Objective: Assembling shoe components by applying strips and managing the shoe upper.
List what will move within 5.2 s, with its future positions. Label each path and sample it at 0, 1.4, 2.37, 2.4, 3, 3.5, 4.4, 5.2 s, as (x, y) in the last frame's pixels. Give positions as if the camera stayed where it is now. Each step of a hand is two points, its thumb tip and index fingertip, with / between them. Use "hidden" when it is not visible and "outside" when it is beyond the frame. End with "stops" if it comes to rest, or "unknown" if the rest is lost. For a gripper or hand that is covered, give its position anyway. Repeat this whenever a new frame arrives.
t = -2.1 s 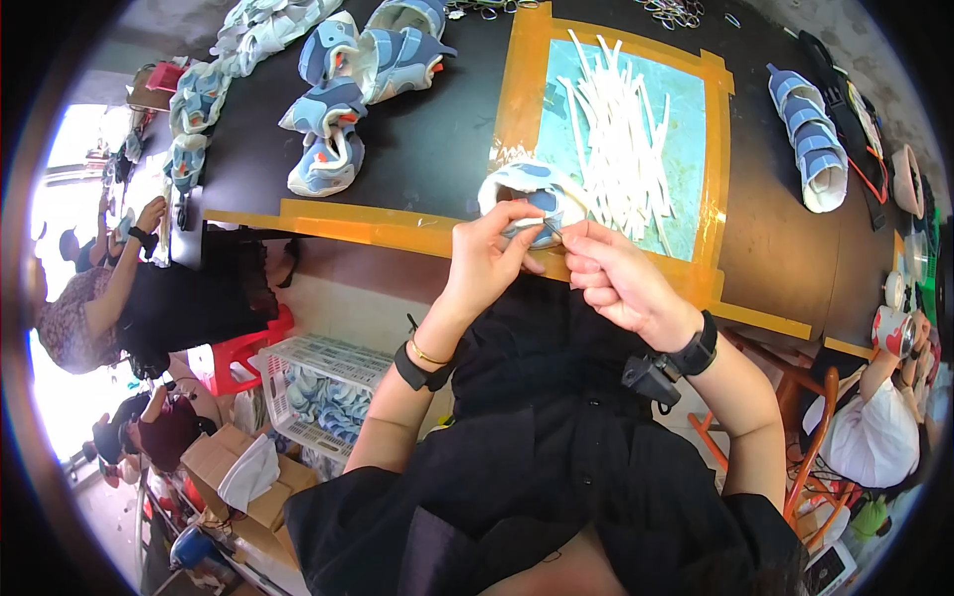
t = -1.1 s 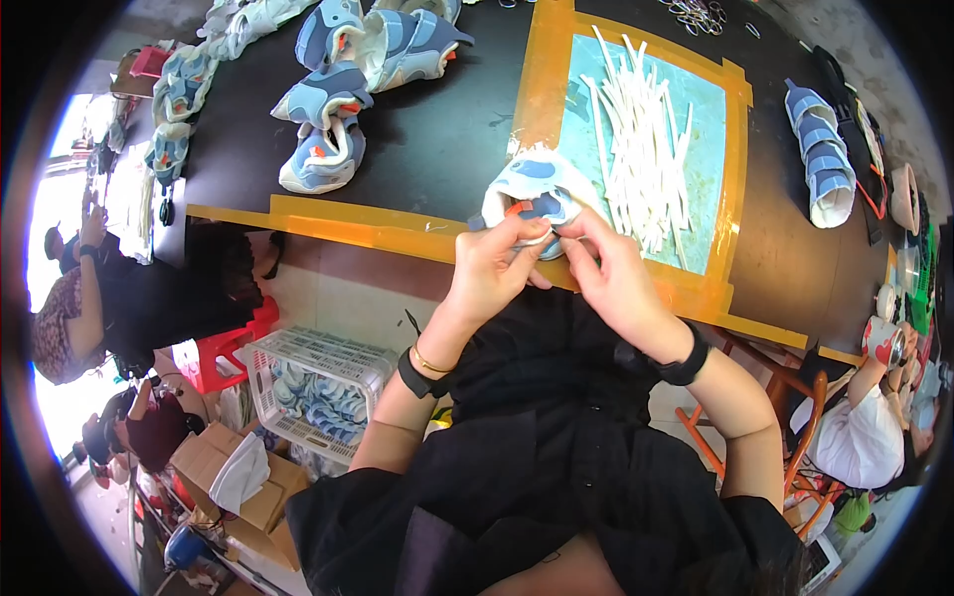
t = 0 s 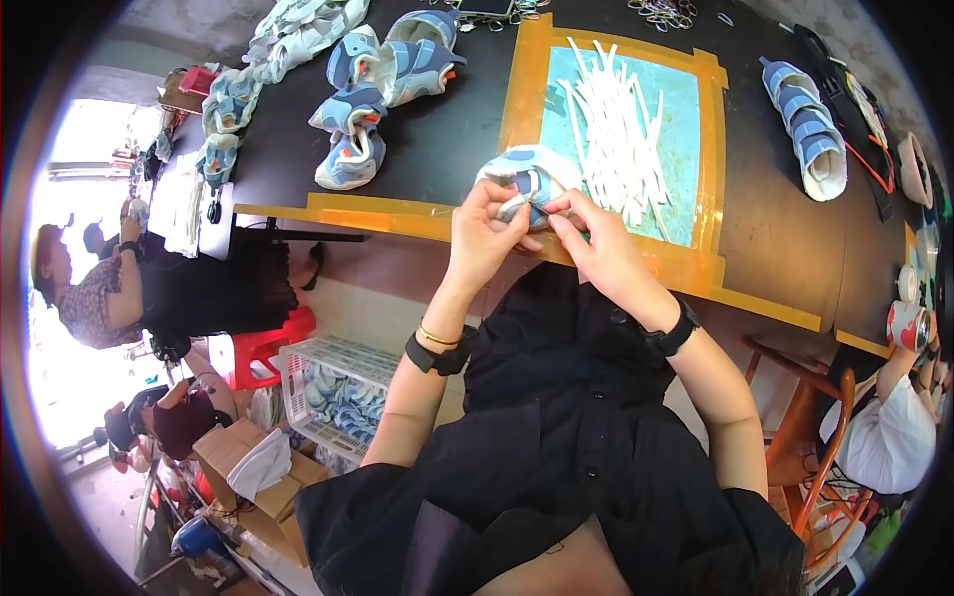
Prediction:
blue and white shoe upper: (529, 183) (527, 190) (525, 181) (527, 182) (662, 213) (682, 252) (680, 259) (673, 247)
white lace strip: (532, 183) (540, 228) (539, 183) (541, 183) (691, 269) (714, 295) (694, 298) (708, 286)
left hand: (524, 209)/(511, 198) (540, 240)/(537, 225) (534, 218)/(529, 212) (534, 216)/(528, 211) (656, 296)/(654, 278) (637, 299)/(660, 280) (625, 310)/(636, 306) (653, 348)/(659, 283)
right hand: (555, 223)/(552, 213) (549, 226)/(548, 223) (547, 213)/(547, 214) (552, 213)/(551, 212) (685, 267)/(682, 217) (699, 288)/(690, 243) (689, 290)/(678, 231) (705, 289)/(696, 225)

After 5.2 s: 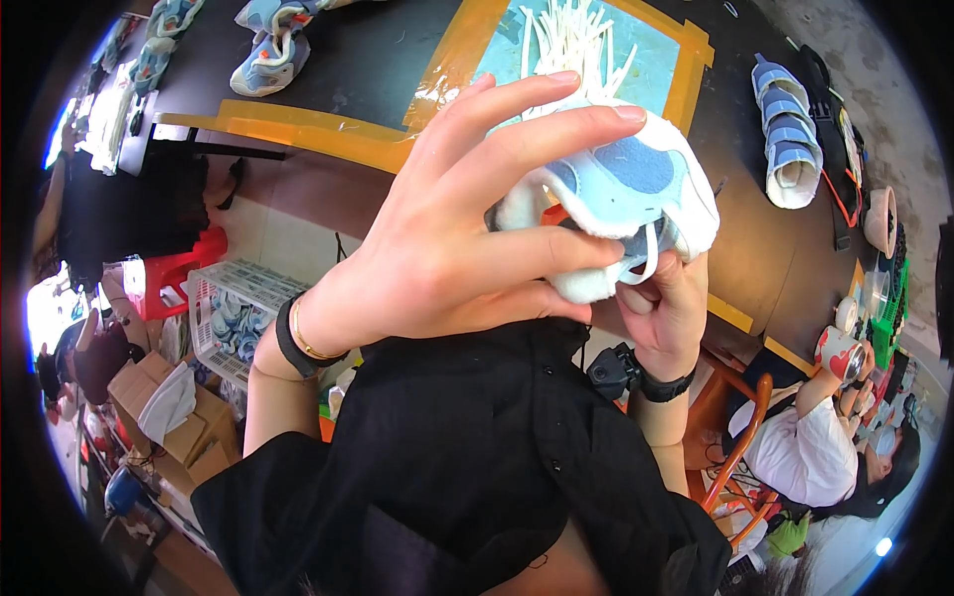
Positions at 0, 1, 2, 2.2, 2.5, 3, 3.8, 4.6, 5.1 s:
blue and white shoe upper: (614, 201) (603, 188) (589, 198) (568, 188) (542, 182) (526, 181) (516, 201) (513, 209) (512, 209)
green-handled awl: hidden hidden (660, 249) (643, 247) (635, 235) (549, 224) hidden hidden hidden
white lace strip: (650, 256) (621, 197) hidden hidden hidden hidden hidden hidden hidden
left hand: (569, 317)/(590, 240) (555, 229)/(552, 226) (564, 202)/(585, 190) (535, 193)/(564, 174) (492, 198)/(517, 188) (496, 202)/(507, 193) (474, 245)/(477, 229) (470, 247)/(467, 248) (470, 254)/(495, 238)
right hand: (644, 259)/(646, 185) (612, 213)/(610, 174) (620, 213)/(636, 196) (591, 228)/(607, 191) (576, 225)/(583, 198) (530, 235)/(535, 198) (517, 261)/(517, 239) (517, 266)/(517, 247) (522, 269)/(516, 253)

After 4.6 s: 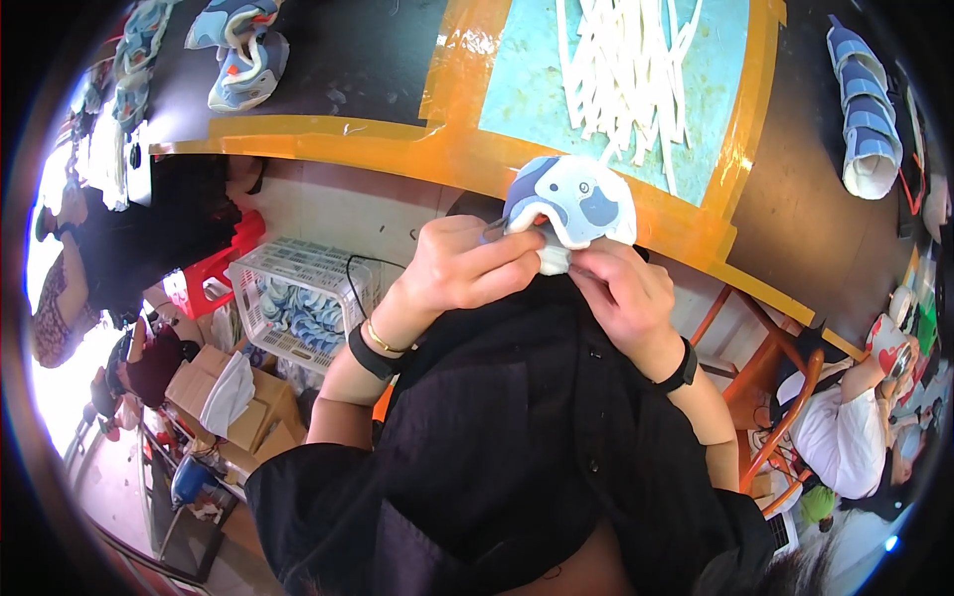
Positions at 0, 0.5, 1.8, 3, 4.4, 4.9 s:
blue and white shoe upper: (568, 207) (567, 209) (565, 195) (572, 201) (507, 138) (491, 124)
green-handled awl: hidden hidden (571, 255) (564, 257) (610, 160) (534, 101)
white lace strip: hidden hidden hidden hidden (547, 192) (505, 148)
left hand: (521, 252)/(518, 259) (523, 268)/(550, 251) (534, 248)/(526, 230) (512, 263)/(534, 239) (483, 185)/(486, 139) (502, 182)/(493, 151)
right hand: (575, 271)/(576, 257) (581, 272)/(574, 259) (580, 255)/(567, 241) (568, 258)/(568, 246) (577, 142)/(580, 121) (539, 124)/(553, 120)

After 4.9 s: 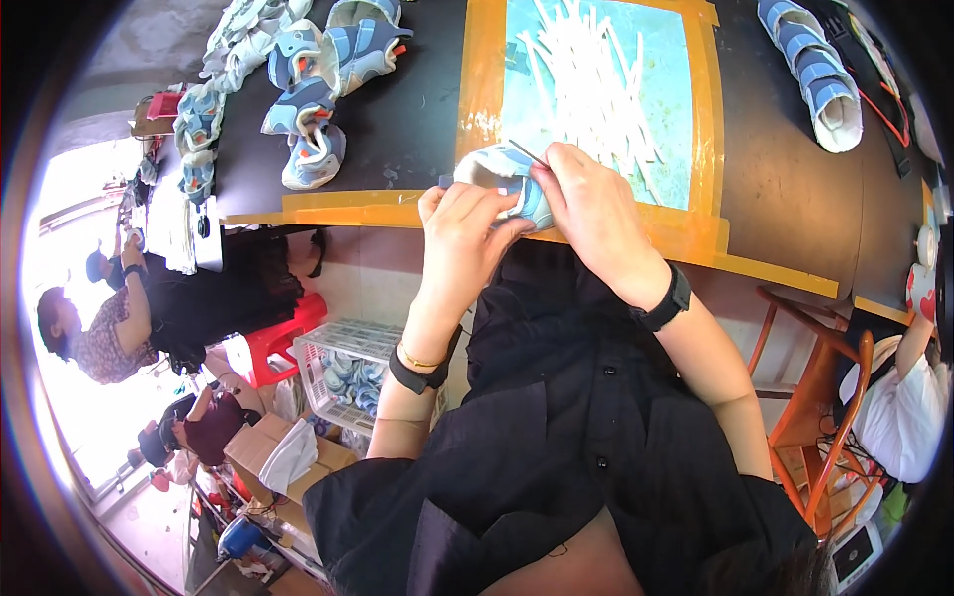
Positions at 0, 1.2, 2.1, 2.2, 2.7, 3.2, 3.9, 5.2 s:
green-handled awl: (534, 158) (604, 183) (591, 211) (590, 214) (583, 229) (585, 229) (580, 227) (544, 205)
white lace strip: (520, 198) (551, 197) (590, 146) (600, 181) (530, 190) (530, 191) (526, 191) (520, 189)
left hand: (525, 227)/(512, 202) (518, 202)/(508, 186) (524, 199)/(512, 188) (522, 200)/(509, 190) (521, 203)/(507, 190) (522, 202)/(510, 190) (521, 206)/(510, 191) (512, 220)/(508, 192)
right hand: (541, 174)/(551, 169) (557, 202)/(554, 193) (577, 168)/(575, 156) (600, 181)/(600, 173) (561, 221)/(568, 217) (562, 221)/(565, 216) (557, 220)/(559, 211) (546, 212)/(556, 206)

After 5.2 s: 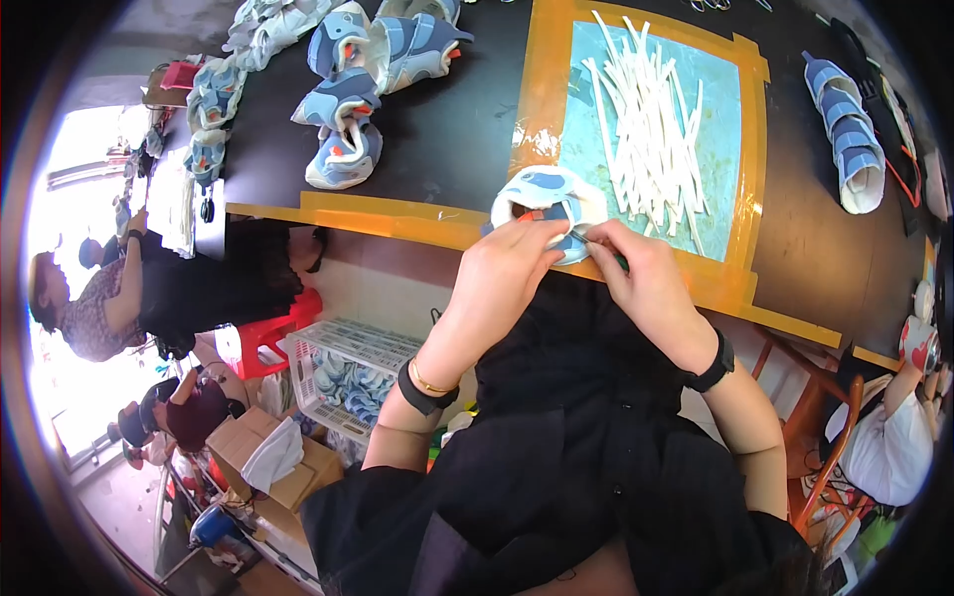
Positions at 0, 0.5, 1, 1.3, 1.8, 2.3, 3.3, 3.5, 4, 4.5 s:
blue and white shoe upper: (549, 209) (541, 209) (558, 201) (555, 202) (552, 197) (562, 206) (554, 196) (545, 192) (556, 204) (577, 209)
green-handled awl: (590, 243) (578, 245) (588, 238) (586, 235) (583, 231) (603, 243) (593, 230) (588, 225) (622, 258) (620, 256)
white lace strip: (569, 223) (549, 224) (566, 217) (566, 215) (561, 212) (582, 219) (576, 211) (569, 206) (565, 218) (598, 221)
left hand: (556, 253)/(557, 225) (554, 251)/(534, 236) (562, 243)/(549, 226) (559, 241)/(548, 227) (562, 235)/(546, 223) (566, 249)/(571, 243) (560, 244)/(567, 233) (558, 239)/(565, 228) (570, 248)/(556, 239) (577, 240)/(578, 224)
right hand: (592, 250)/(603, 246) (606, 264)/(598, 251) (624, 264)/(607, 247) (621, 268)/(607, 251) (614, 265)/(602, 244) (617, 257)/(611, 242) (603, 239)/(589, 226) (593, 228)/(587, 228) (601, 245)/(590, 232) (627, 259)/(612, 243)

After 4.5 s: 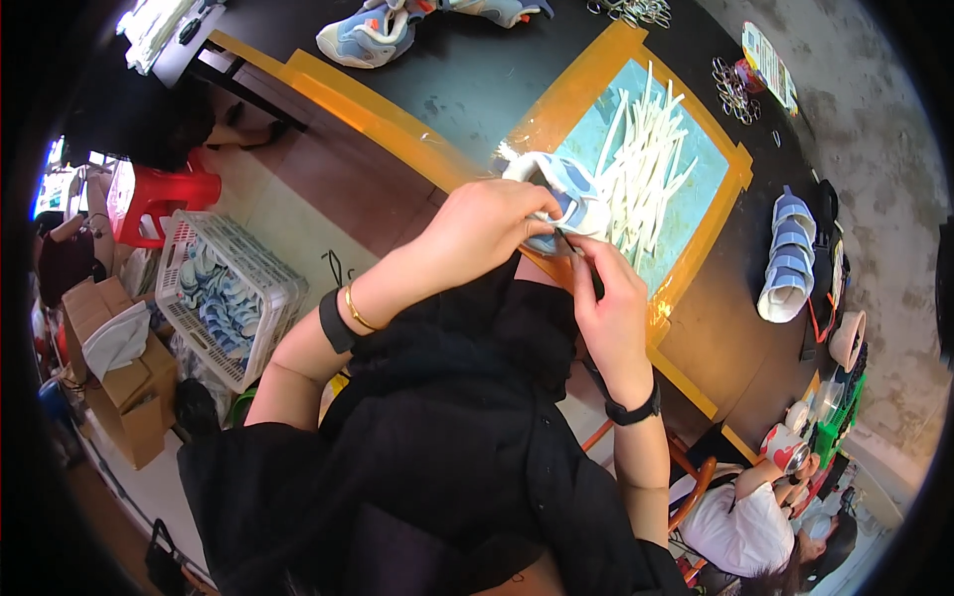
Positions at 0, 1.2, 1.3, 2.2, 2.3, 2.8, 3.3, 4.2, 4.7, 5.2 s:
blue and white shoe upper: (555, 195) (549, 197) (550, 196) (550, 197) (550, 195) (548, 191) (544, 189) (544, 188) (536, 182) (535, 190)
green-handled awl: (575, 252) (598, 252) (599, 252) (575, 273) (575, 272) (571, 255) (551, 237) (574, 257) (548, 226) hidden
white lace strip: (568, 215) (568, 219) (568, 218) (559, 217) (559, 216) (557, 211) (544, 205) (543, 207) (540, 203) (558, 237)
left hand: (540, 221)/(548, 209) (539, 234)/(542, 215) (538, 234)/(542, 216) (537, 231)/(541, 215) (537, 232)/(541, 216) (537, 231)/(536, 213) (529, 229)/(518, 213) (522, 233)/(532, 211) (526, 233)/(520, 218) (516, 234)/(521, 221)
right hand: (580, 258)/(574, 237) (568, 230)/(574, 229) (570, 231)/(578, 229) (565, 262)/(567, 249) (568, 261)/(569, 249) (570, 254)/(570, 245) (557, 245)/(554, 243) (555, 246)/(558, 239) (558, 246)/(557, 235) (549, 244)/(553, 237)

